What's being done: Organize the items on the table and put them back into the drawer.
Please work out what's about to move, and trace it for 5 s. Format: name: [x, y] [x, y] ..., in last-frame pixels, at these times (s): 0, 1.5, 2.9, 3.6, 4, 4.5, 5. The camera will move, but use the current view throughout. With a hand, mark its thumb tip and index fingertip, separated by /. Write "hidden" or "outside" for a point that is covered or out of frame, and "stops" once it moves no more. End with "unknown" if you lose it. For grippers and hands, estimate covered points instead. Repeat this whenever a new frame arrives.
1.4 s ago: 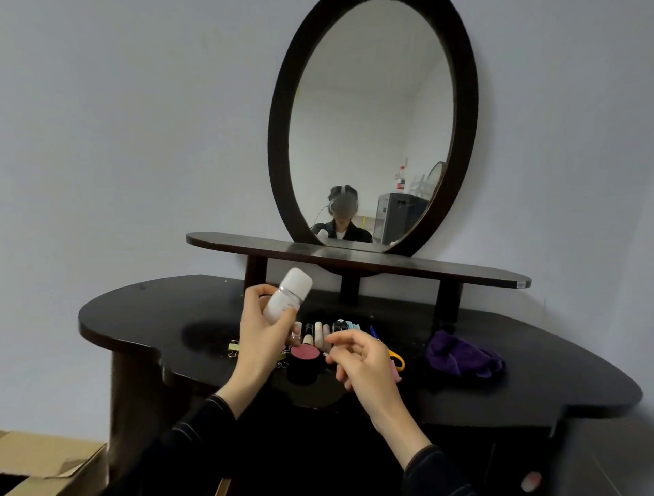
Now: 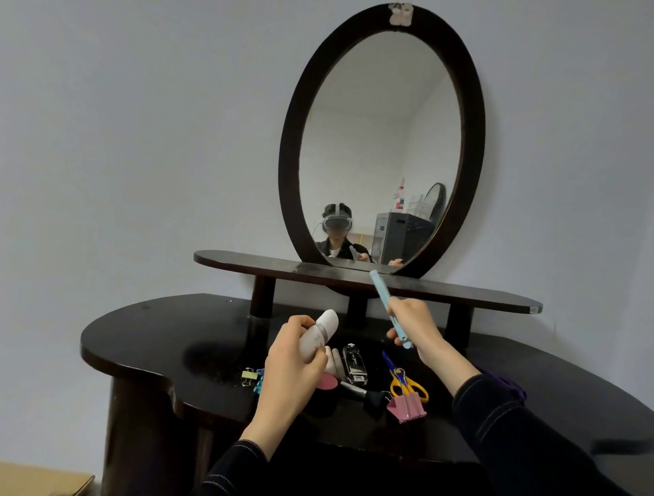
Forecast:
white bottle with silver band: [317, 336] outside outside outside outside stops
light blue sealing clip: [390, 308] outside outside outside outside outside outside
light blue sealing clip: [393, 309] outside outside outside outside outside outside
left hand: [320, 349]/[319, 331] outside outside outside outside outside outside
right hand: [389, 307]/[385, 312] outside outside outside outside outside outside

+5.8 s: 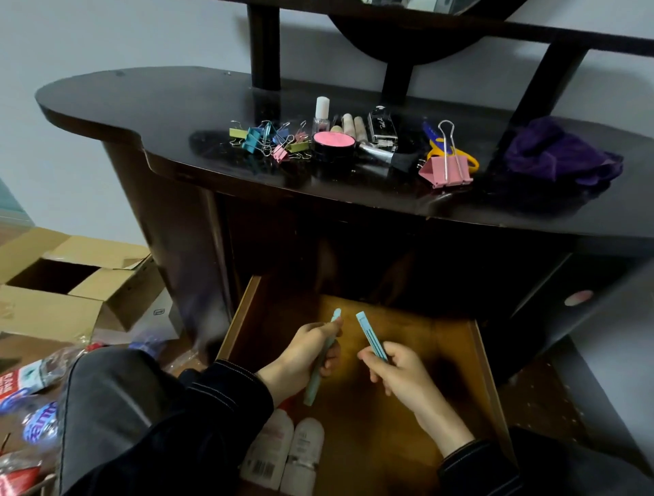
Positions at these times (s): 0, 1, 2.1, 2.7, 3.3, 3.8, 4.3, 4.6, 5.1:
light blue sealing clip: [373, 341] [398, 348] [451, 464] [448, 459] stops
light blue sealing clip: [322, 358] [337, 371] [330, 394] [348, 392] [425, 420] [434, 454] stops
left hand: [342, 320]/[340, 338] [370, 345]/[363, 353] [366, 368]/[365, 371] [365, 381]/[375, 369] [370, 403]/[372, 396] [365, 409]/[368, 407] stops
right hand: [362, 351]/[359, 355] [418, 327]/[416, 320] [452, 417]/[436, 392] [395, 383]/[394, 360] [419, 381]/[416, 379] [436, 407]/[433, 397] [442, 401]/[435, 392] [429, 409]/[431, 397] [440, 407]/[436, 396]

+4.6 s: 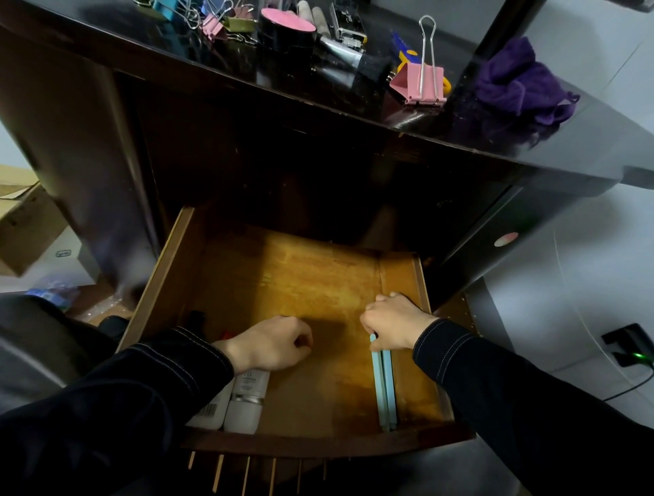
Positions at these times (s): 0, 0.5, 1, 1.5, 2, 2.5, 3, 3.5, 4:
blue scissors with yellow handles: [407, 57] [407, 57] [407, 57] [407, 57] [407, 57] [407, 57] [407, 57] [407, 57] [420, 60]
left hand: [312, 345]/[314, 344] [312, 344]/[314, 345] [311, 343]/[312, 345] [307, 343]/[314, 343] [307, 333]/[311, 333] [336, 198]/[350, 186] outside outside outside
right hand: [370, 341]/[373, 330] [381, 338]/[377, 329] [380, 344]/[379, 333] [372, 342]/[380, 333] [365, 338]/[377, 331] [400, 172]/[392, 178] [404, 47]/[420, 55] outside [405, 53]/[418, 43]

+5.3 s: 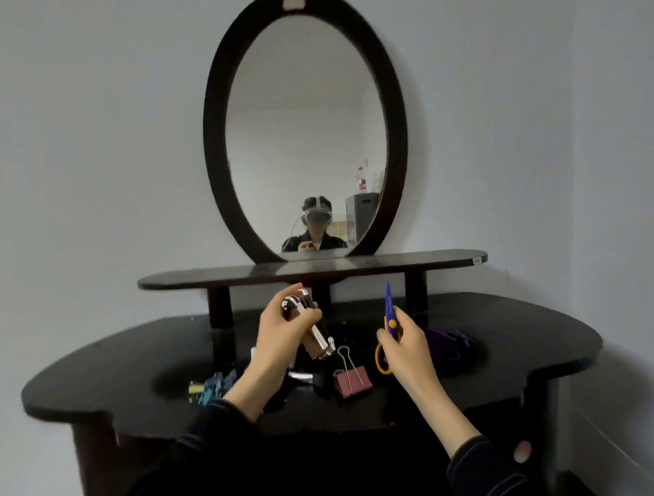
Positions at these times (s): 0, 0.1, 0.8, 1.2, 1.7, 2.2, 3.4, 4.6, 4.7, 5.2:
blue scissors with yellow handles: [390, 325] [396, 327] outside outside outside outside outside stops
large metal nail clipper: [309, 324] [300, 361] outside outside outside outside outside outside stops
left hand: [317, 313]/[304, 285] [310, 344]/[305, 309] outside outside outside outside outside outside outside outside
right hand: [380, 327]/[387, 306] [384, 326]/[386, 304] outside outside outside outside outside outside stops

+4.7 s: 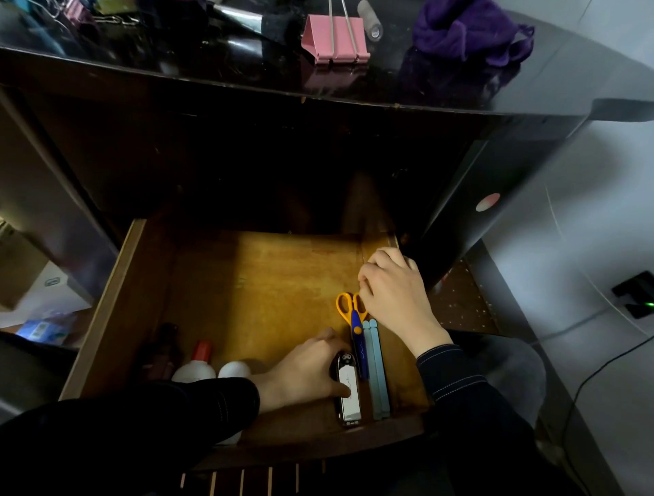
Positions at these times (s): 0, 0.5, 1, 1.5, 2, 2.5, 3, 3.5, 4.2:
gray cosmetic tube: [370, 20] [370, 20] [370, 20] [370, 20] [370, 20] [370, 20] [359, 10] [349, 0] outside
left hand: [352, 389]/[353, 343] [352, 387]/[353, 341] [352, 388]/[353, 344] [348, 333]/[344, 310] [309, 209]/[307, 195] outside outside outside outside
right hand: [366, 281]/[366, 282] [365, 280]/[366, 282] [365, 280]/[366, 282] [358, 287]/[355, 274] [358, 96]/[337, 75] [304, 33]/[292, 23] outside outside/[363, 3] outside

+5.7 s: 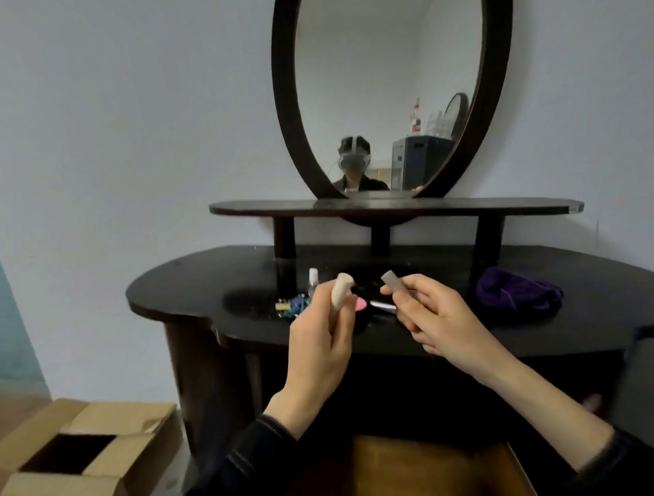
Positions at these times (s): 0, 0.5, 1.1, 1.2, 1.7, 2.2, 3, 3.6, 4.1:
gray cosmetic tube: [400, 288] outside outside outside outside outside stops
cream cosmetic tube: [339, 297] [411, 485] outside outside outside outside outside outside outside
left hand: [350, 295]/[353, 289] [422, 490]/outside outside outside outside outside outside outside [430, 459]/[427, 453]
right hand: [392, 288]/[379, 290] [444, 486]/[444, 477] outside outside outside outside outside outside [444, 447]/[445, 453]

